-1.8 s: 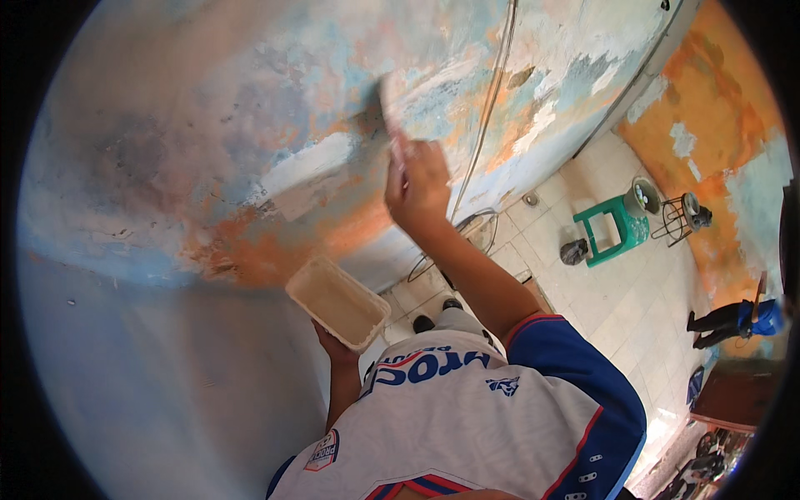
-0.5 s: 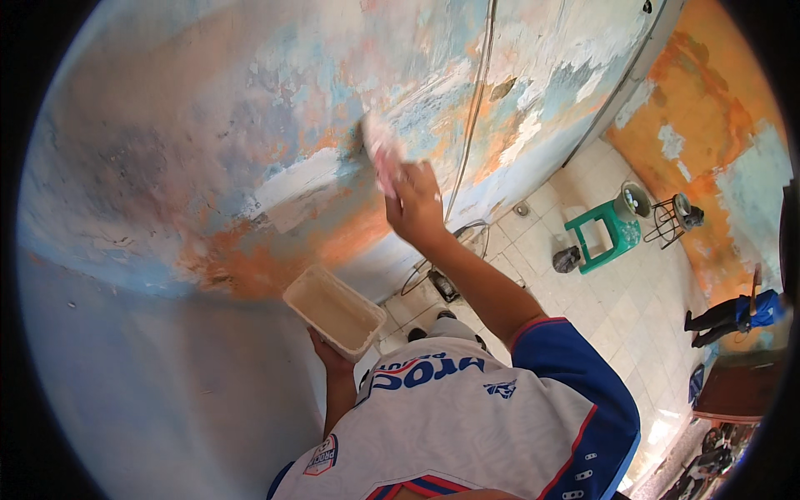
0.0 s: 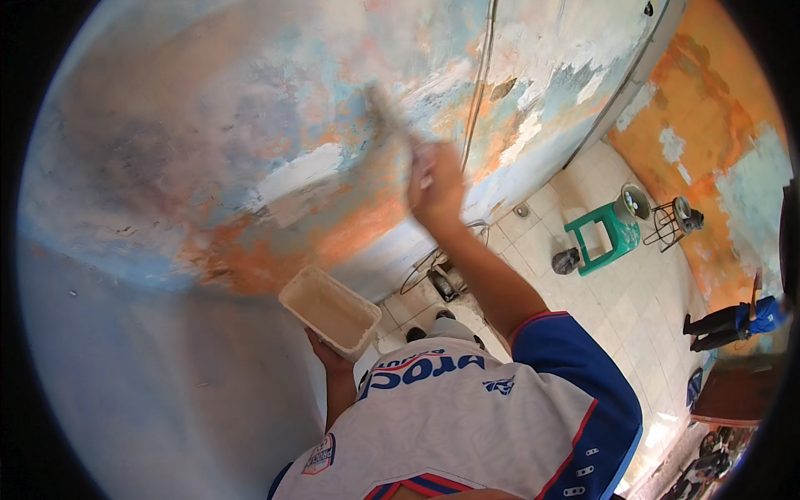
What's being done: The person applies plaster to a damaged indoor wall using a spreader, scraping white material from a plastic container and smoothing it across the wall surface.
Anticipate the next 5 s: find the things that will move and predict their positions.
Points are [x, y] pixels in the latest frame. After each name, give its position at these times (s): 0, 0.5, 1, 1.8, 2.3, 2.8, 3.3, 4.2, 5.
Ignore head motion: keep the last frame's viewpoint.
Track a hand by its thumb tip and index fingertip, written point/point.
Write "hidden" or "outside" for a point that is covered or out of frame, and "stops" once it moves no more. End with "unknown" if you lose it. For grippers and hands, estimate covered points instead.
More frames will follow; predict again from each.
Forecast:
white rectangular plastic container: [330, 311] [328, 312] [329, 309] [330, 308] [328, 304] [330, 305] [333, 312] [384, 322] [388, 341]
red plaster-covered spreader: [395, 122] [491, 83] [445, 99] [458, 99] [494, 79] [452, 93] [346, 184] [405, 194] [462, 231]
left hand: [306, 326]/[323, 302] [304, 325]/[321, 304] [304, 321]/[323, 298] [305, 320]/[323, 298] [303, 321]/[319, 299] [306, 319]/[322, 298] [308, 328]/[326, 303] [365, 349]/[377, 321] [383, 370]/[384, 332]
right hand: [428, 142]/[427, 147] [473, 110]/[473, 115] [448, 119]/[449, 115] [456, 118]/[456, 124] [481, 101]/[482, 107] [456, 115]/[460, 127] [381, 190]/[379, 189] [411, 195]/[410, 192] [479, 230]/[467, 221]

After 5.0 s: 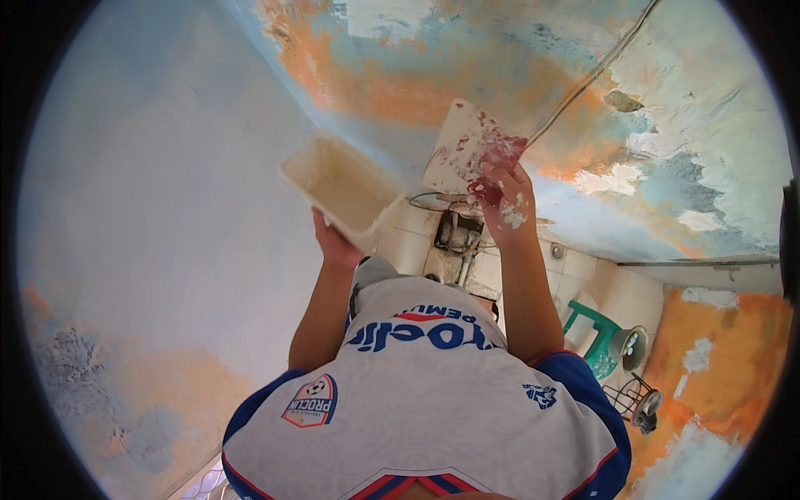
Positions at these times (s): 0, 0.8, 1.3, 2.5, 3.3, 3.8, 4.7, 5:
white rectangular plastic container: [341, 190] [322, 133] [328, 149] [495, 245] [520, 264] [514, 257] [496, 253] [503, 256]
red plaster-covered spreader: [472, 152] [405, 219] [451, 218] [569, 314] [571, 323] [562, 320] [580, 329] [585, 332]
left hand: [313, 204]/[347, 183] [274, 156]/[303, 135] [276, 170]/[309, 141] [466, 211]/[477, 193] [505, 264]/[489, 197] [484, 281]/[477, 203] [450, 277]/[454, 229] [467, 294]/[464, 225]
right hand: [487, 166]/[485, 152] [422, 249]/[403, 225] [458, 244]/[478, 217] [581, 304]/[584, 274] [585, 311]/[587, 283] [580, 310]/[583, 286] [594, 324]/[603, 293] [599, 327]/[610, 297]

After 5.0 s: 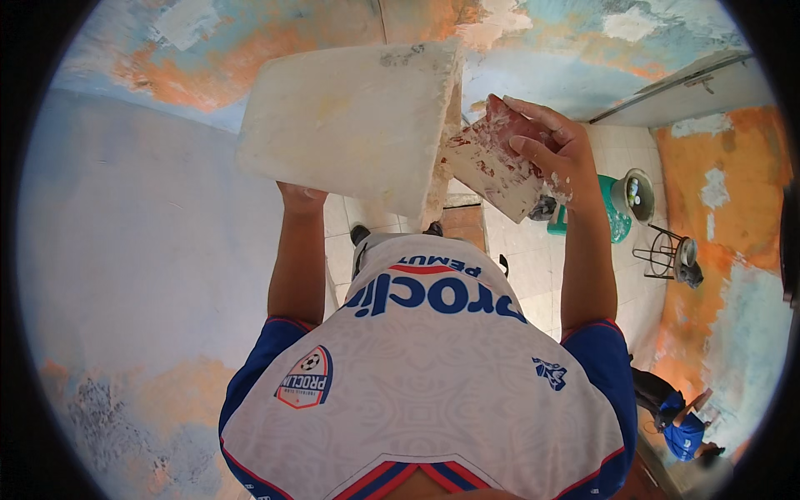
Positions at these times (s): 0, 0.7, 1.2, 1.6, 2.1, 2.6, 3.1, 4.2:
white rectangular plastic container: [354, 125] [359, 105] [324, 100] [320, 125] [344, 124] [301, 142] [276, 134] [231, 154]
red plaster-covered spreader: [500, 157] [495, 157] [482, 156] [469, 172] [481, 180] [486, 129] [329, 76] outside
left hand: [326, 176]/[305, 121] [336, 157]/[298, 104] [315, 148]/[281, 96] [314, 153]/[280, 100] [315, 158]/[289, 107] [268, 163]/[289, 140] [242, 155]/[265, 137] [205, 168]/[225, 153]
right hand: [513, 143]/[506, 103] [492, 137]/[480, 100] [498, 135]/[477, 97] [485, 148]/[462, 115] [491, 147]/[463, 115] [508, 146]/[493, 107] [343, 74]/[346, 58] [282, 15]/outside

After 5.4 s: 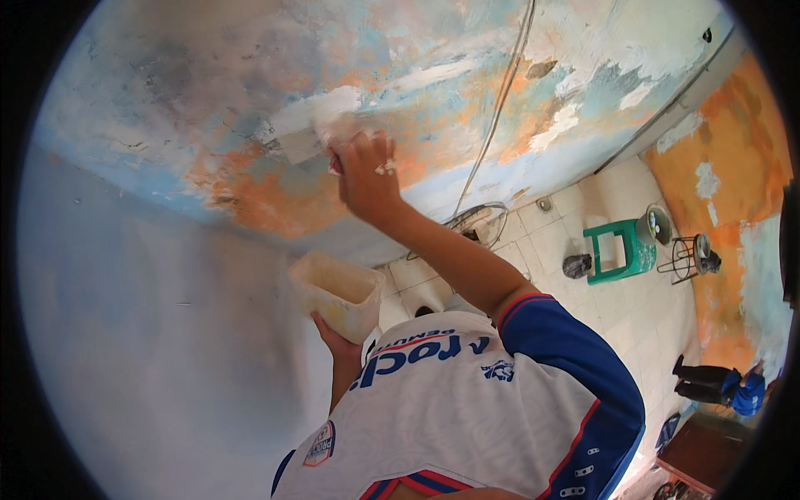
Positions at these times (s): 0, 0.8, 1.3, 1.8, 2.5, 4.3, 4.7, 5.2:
white rectangular plastic container: [336, 294] [326, 291] [325, 292] [319, 308] [326, 298] [407, 248] [394, 238] [338, 263]
red plaster-covered spreader: [338, 135] [484, 73] [411, 81] [382, 108] [502, 66] [532, 87] [500, 95] [364, 132]
left hand: [312, 310]/[327, 287] [301, 313]/[317, 286] [299, 315]/[315, 286] [298, 331]/[310, 303] [304, 322]/[318, 295] [377, 275]/[387, 249] [352, 250]/[374, 231] [294, 264]/[319, 241]
right hand: [364, 145]/[365, 126] [468, 96]/[470, 83] [415, 106]/[412, 95] [391, 126]/[391, 114] [489, 82]/[486, 88] [541, 96]/[534, 88] [501, 113]/[505, 90] [358, 159]/[356, 132]

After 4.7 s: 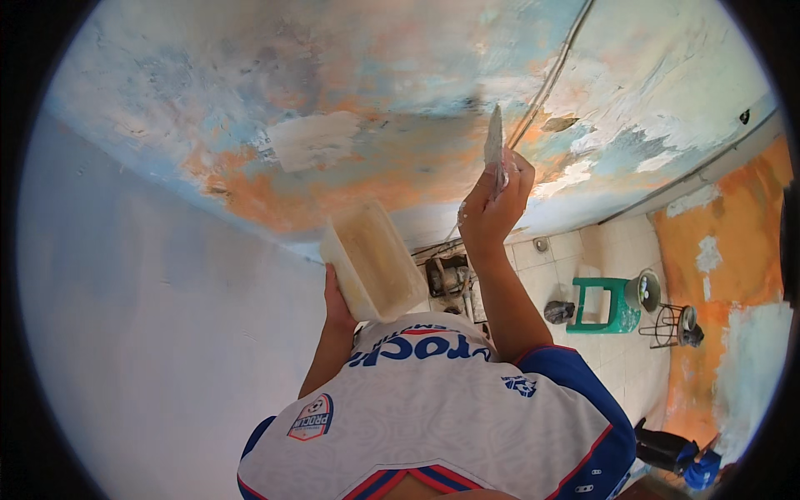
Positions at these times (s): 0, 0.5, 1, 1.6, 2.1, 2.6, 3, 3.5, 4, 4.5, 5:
white rectangular plastic container: [371, 260] [313, 273] [289, 266] [294, 267] [297, 266] [290, 271] [285, 269] [280, 270] [284, 282] [299, 273] [364, 246]
red plaster-covered spreader: [495, 147] [355, 157] [320, 166] [461, 133] [442, 130] [396, 133] [437, 121] [398, 115] [371, 124] [448, 117] [493, 159]
left hand: [328, 264]/[354, 249] [272, 266]/[300, 249] [254, 272]/[276, 255] [257, 275]/[279, 257] [259, 272]/[282, 255] [254, 279]/[275, 260] [250, 280]/[268, 260] [249, 277]/[266, 257] [251, 290]/[268, 272] [267, 283]/[284, 263] [331, 266]/[349, 243]
right hand: [493, 166]/[502, 143] [346, 181]/[347, 155] [339, 191]/[330, 176] [428, 152]/[431, 138] [427, 155]/[427, 151] [401, 162]/[400, 158] [422, 147]/[424, 138] [395, 144]/[396, 132] [371, 149]/[376, 135] [434, 141]/[443, 121] [512, 167]/[508, 153]

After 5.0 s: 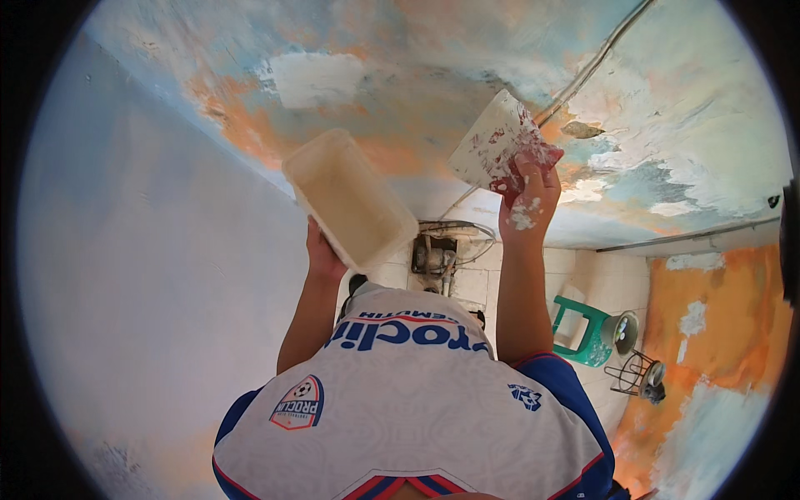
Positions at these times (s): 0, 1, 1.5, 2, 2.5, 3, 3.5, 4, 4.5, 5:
white rectangular plastic container: [349, 200] [373, 212] [309, 268] [294, 295] [305, 289] [312, 288] [349, 274] [385, 261] [387, 259] [370, 264]
red plaster-covered spreader: [502, 144] [478, 268] [464, 254] [290, 288] [324, 328] [350, 325] [427, 307] [469, 286] [474, 287] [455, 297]
left hand: [310, 212]/[335, 193] [314, 234]/[321, 201] [251, 281]/[277, 252] [241, 293]/[267, 266] [252, 280]/[281, 261] [254, 277]/[274, 245] unknown
right hand: [520, 158]/[520, 143] [497, 292]/[482, 277] [472, 279]/[470, 262] [293, 279]/[283, 254] [321, 309]/[316, 290] [349, 309]/[343, 287] [427, 292]/[419, 267] [466, 262]/[458, 251] [474, 261]/[468, 252] [458, 274]/[454, 267]

